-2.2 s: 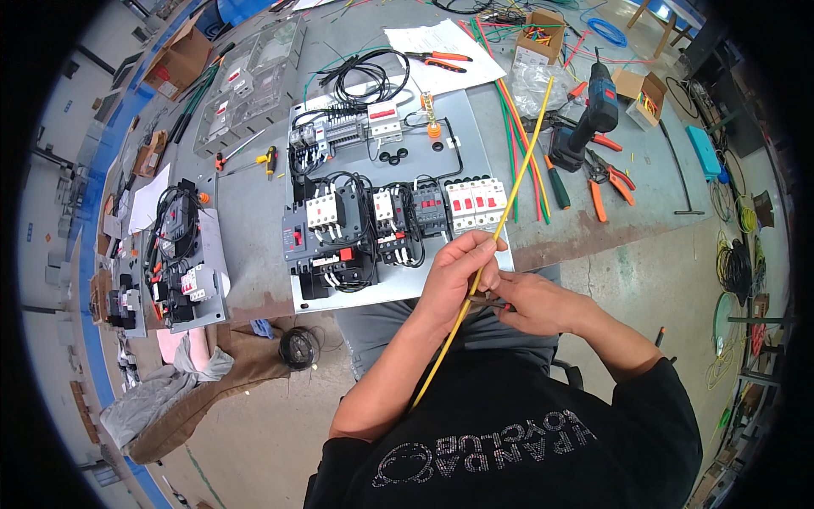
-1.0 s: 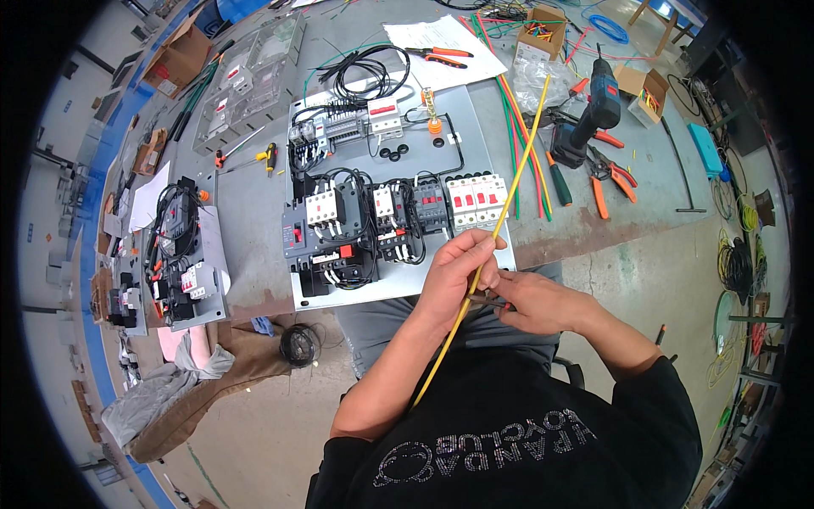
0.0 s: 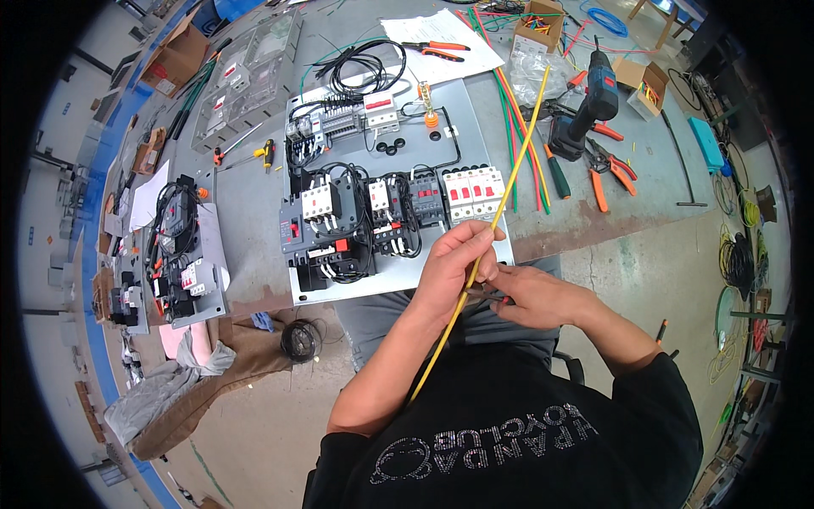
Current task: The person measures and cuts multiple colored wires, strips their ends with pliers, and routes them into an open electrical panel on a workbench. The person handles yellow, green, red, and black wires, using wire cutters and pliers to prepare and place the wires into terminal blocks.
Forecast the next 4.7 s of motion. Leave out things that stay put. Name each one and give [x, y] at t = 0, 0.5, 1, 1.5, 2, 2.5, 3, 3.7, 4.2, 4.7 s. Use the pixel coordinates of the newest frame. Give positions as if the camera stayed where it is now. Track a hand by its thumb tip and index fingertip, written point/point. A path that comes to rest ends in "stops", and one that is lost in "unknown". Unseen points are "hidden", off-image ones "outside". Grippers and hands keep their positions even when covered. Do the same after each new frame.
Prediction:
long yellow wire: [500, 214] [498, 214] [496, 215] [500, 214] [492, 216] [492, 214] [505, 213] [519, 209] [515, 209] [508, 215]
left hand: [486, 231]/[501, 238] [487, 225]/[502, 234] [485, 225]/[500, 233] [489, 224]/[506, 230] [482, 226]/[497, 232] [482, 226]/[497, 231] [494, 221]/[508, 228] [511, 216]/[522, 223] [506, 217]/[518, 225] [500, 223]/[512, 229]

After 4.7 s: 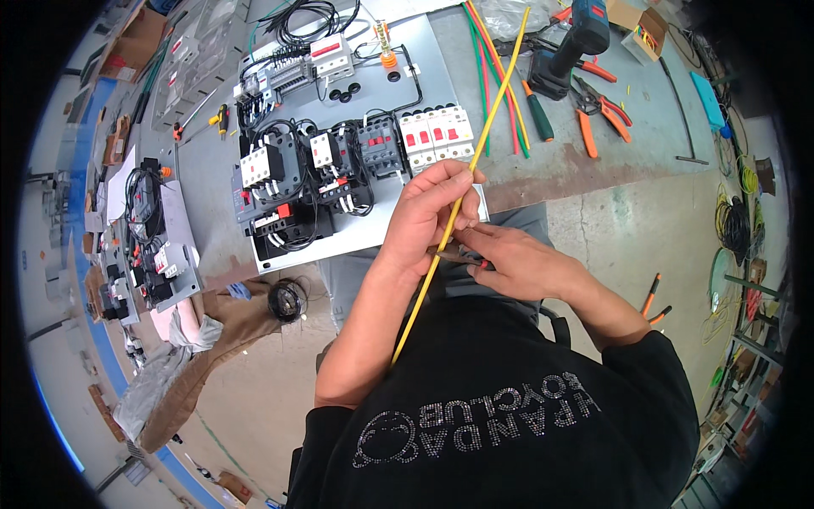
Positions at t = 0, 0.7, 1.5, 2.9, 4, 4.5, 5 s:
long yellow wire: [474, 162] [466, 158] [469, 129] [421, 102] [417, 129] [426, 125] [434, 120]
red-handled cable cutters: [463, 258] [464, 263] [462, 300] [695, 94] [509, 120] [495, 114] [537, 127]
short yellow wire piece: hidden hidden [426, 329] [658, 113] [639, 88] stops
left hand: [464, 171]/[480, 178] [453, 176]/[470, 183] [455, 188]/[473, 191] [425, 182]/[433, 178] [432, 197]/[437, 196] [437, 201]/[447, 198] [449, 186]/[459, 184]
right hand: [479, 271]/[461, 239] [467, 274]/[457, 242] [442, 332]/[437, 319] [665, 89]/[665, 89] [502, 134]/[519, 130] [493, 130]/[511, 127] [510, 142]/[515, 149]

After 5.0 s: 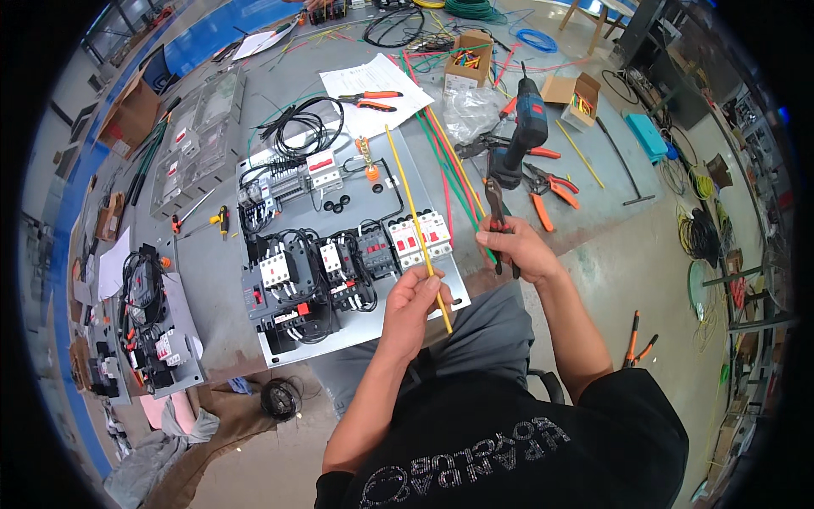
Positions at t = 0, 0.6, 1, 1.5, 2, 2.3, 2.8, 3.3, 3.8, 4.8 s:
long yellow wire: [417, 227] [443, 233] [444, 238] [441, 235] [434, 242] [436, 244] [407, 285] [432, 246] [429, 247] [425, 238]
red-handled cable cutters: [499, 219] [483, 273] [489, 306] [487, 302] [479, 335] [468, 354] [490, 268] [464, 238] [458, 238] [453, 231]
long green wire: [450, 181] [442, 222] [444, 227] [439, 217] [442, 217] [427, 200] [413, 186] [435, 234] [432, 236] [429, 235]
left hand: [435, 279]/[442, 276] [456, 266]/[459, 272] [455, 268]/[459, 274] [457, 275]/[462, 282] [450, 236]/[464, 249] [421, 147]/[441, 155] [430, 194]/[446, 205] [439, 253]/[436, 250] [435, 254]/[427, 251] [433, 243]/[438, 245]
right hand: [478, 236]/[483, 240] [466, 292]/[467, 290] [471, 334]/[471, 316] [469, 329]/[472, 325] [463, 356]/[469, 356] [457, 372]/[468, 362] [482, 287]/[478, 278] [478, 258]/[456, 217] [467, 256]/[447, 224] [450, 247]/[451, 243]

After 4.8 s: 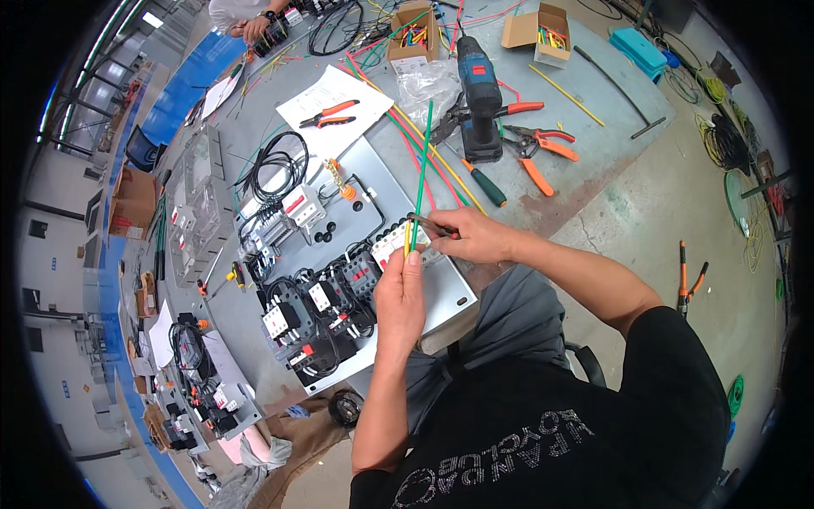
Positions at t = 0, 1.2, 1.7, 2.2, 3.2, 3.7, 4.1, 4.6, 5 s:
long yellow wire: [407, 248] [400, 330] [430, 283] [437, 274] [441, 282] [446, 294] [449, 296] [374, 290] [390, 292]
red-handled cable cutters: [439, 229] [477, 183] [509, 268] [510, 300] [508, 360] [518, 360] [514, 364] [504, 318] [448, 232]
long green wire: [413, 242] [402, 323] [430, 266] [441, 265] [438, 261] [451, 283] [447, 277] [378, 296] [396, 285]
long red wire: [429, 149] [423, 152] [438, 201] [443, 235] [424, 254] [437, 271] [435, 268] [371, 214] [407, 259]
left hand: [413, 253]/[424, 250] [389, 287]/[406, 293] [378, 204]/[398, 205] [389, 185]/[411, 180] [392, 175]/[407, 172] [396, 179]/[409, 178] [398, 183]/[413, 181] [365, 218]/[385, 232] [398, 298]/[409, 311]
right hand: [439, 246]/[441, 240] [471, 205]/[481, 210] [486, 300]/[474, 280] [486, 333]/[474, 302] [494, 380]/[468, 341] [486, 391]/[469, 355] [485, 387]/[463, 354] [487, 347]/[470, 318] [456, 255]/[439, 218]

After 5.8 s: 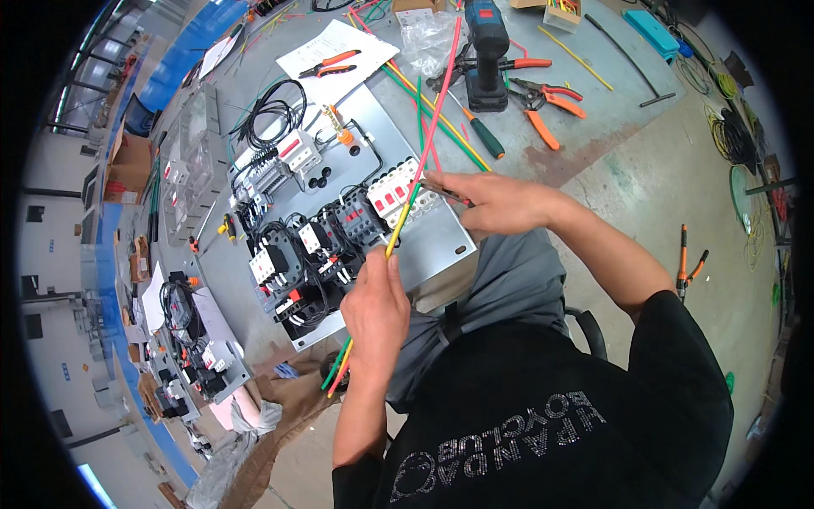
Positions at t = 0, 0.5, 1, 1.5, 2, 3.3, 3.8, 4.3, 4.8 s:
long yellow wire: [390, 248] [387, 251] [362, 324] [391, 244] [392, 248] [404, 219] [156, 394] [188, 320] [240, 288]
red-handled cable cutters: [448, 192] [445, 198] [465, 182] [448, 190] [450, 197] [460, 156] [474, 157] [463, 157] [491, 137]
long green wire: [396, 243] [391, 250] [357, 321] [394, 246] [395, 245] [408, 217] [153, 388] [189, 313] [243, 284]
long red wire: [410, 197] [401, 217] [406, 226] [402, 218] [404, 216] [401, 219] [158, 390] [220, 316] [245, 294]
left hand: [392, 260]/[386, 255] [396, 259]/[384, 256] [400, 256]/[391, 254] [391, 258]/[381, 256] [393, 260]/[384, 260] [411, 236]/[408, 238] [127, 382]/[130, 360] [204, 308]/[207, 305] [245, 293]/[234, 287]
right hand: [471, 217]/[430, 175] [469, 212]/[432, 175] [470, 197]/[447, 176] [451, 208]/[424, 173] [448, 220]/[438, 186] [447, 180]/[462, 181] [459, 180]/[466, 180] [452, 182]/[460, 182] [484, 161]/[493, 155]

